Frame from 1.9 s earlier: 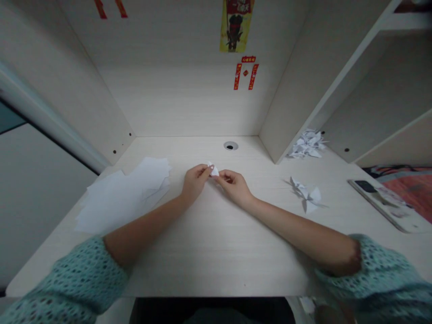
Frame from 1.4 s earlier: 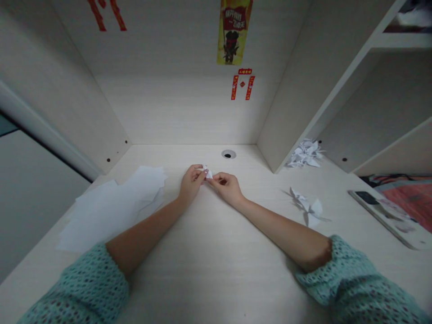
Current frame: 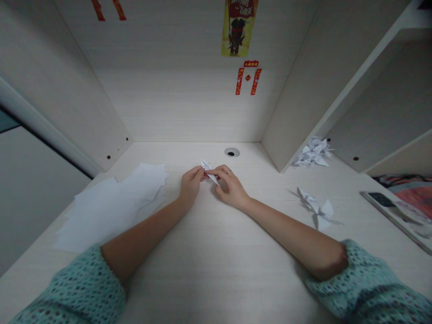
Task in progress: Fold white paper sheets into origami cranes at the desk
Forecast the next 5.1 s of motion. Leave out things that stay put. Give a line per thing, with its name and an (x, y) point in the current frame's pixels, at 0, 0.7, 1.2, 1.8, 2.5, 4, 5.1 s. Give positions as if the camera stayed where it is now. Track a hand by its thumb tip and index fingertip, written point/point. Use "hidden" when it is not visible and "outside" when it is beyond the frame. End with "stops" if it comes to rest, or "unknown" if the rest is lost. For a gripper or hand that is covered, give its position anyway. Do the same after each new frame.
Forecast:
right hand: (219, 187)/(205, 172) (213, 178)/(213, 179) (214, 175)/(213, 175) (215, 174)/(215, 174) (212, 177)/(214, 179) (211, 178)/(213, 172) (213, 175)/(213, 176)

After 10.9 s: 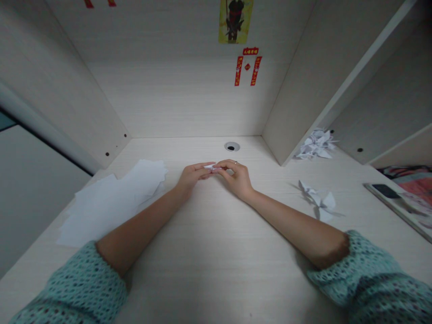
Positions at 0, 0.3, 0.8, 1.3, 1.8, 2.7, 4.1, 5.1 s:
left hand: (213, 170)/(215, 164) (215, 170)/(216, 163) (218, 174)/(217, 165) (216, 172)/(211, 159) (216, 173)/(209, 161) (209, 167)/(209, 166) (206, 163)/(208, 161) (212, 169)/(213, 173)

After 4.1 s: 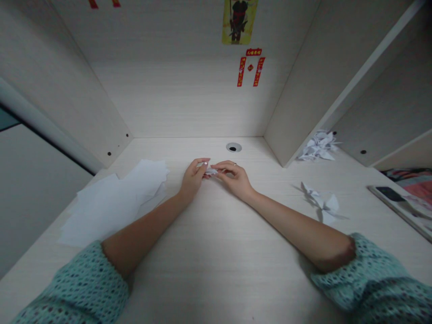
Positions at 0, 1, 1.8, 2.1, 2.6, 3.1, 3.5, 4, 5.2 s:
left hand: (208, 163)/(210, 161) (214, 169)/(215, 174) (218, 173)/(218, 177) (219, 174)/(219, 176) (217, 171)/(216, 174) (218, 173)/(217, 176) (220, 176)/(217, 179) (219, 173)/(217, 176) (218, 171)/(216, 174)
right hand: (215, 173)/(212, 168) (220, 166)/(218, 165) (218, 168)/(216, 167) (219, 169)/(217, 170) (221, 167)/(219, 170) (219, 166)/(220, 171) (221, 166)/(220, 167) (224, 163)/(223, 166) (220, 166)/(219, 169)

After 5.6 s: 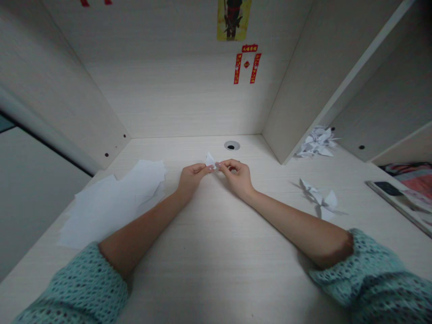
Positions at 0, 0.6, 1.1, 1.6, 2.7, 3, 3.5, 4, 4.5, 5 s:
partly folded white paper crane: (211, 162) (210, 161) (203, 157) (212, 162) (212, 163) (210, 162) stops
right hand: (217, 165)/(217, 168) (216, 166)/(216, 168) (215, 168)/(215, 170) (218, 164)/(217, 166) (220, 163)/(219, 167) (219, 164)/(217, 166) (222, 162)/(220, 153) (222, 163)/(216, 160) stops

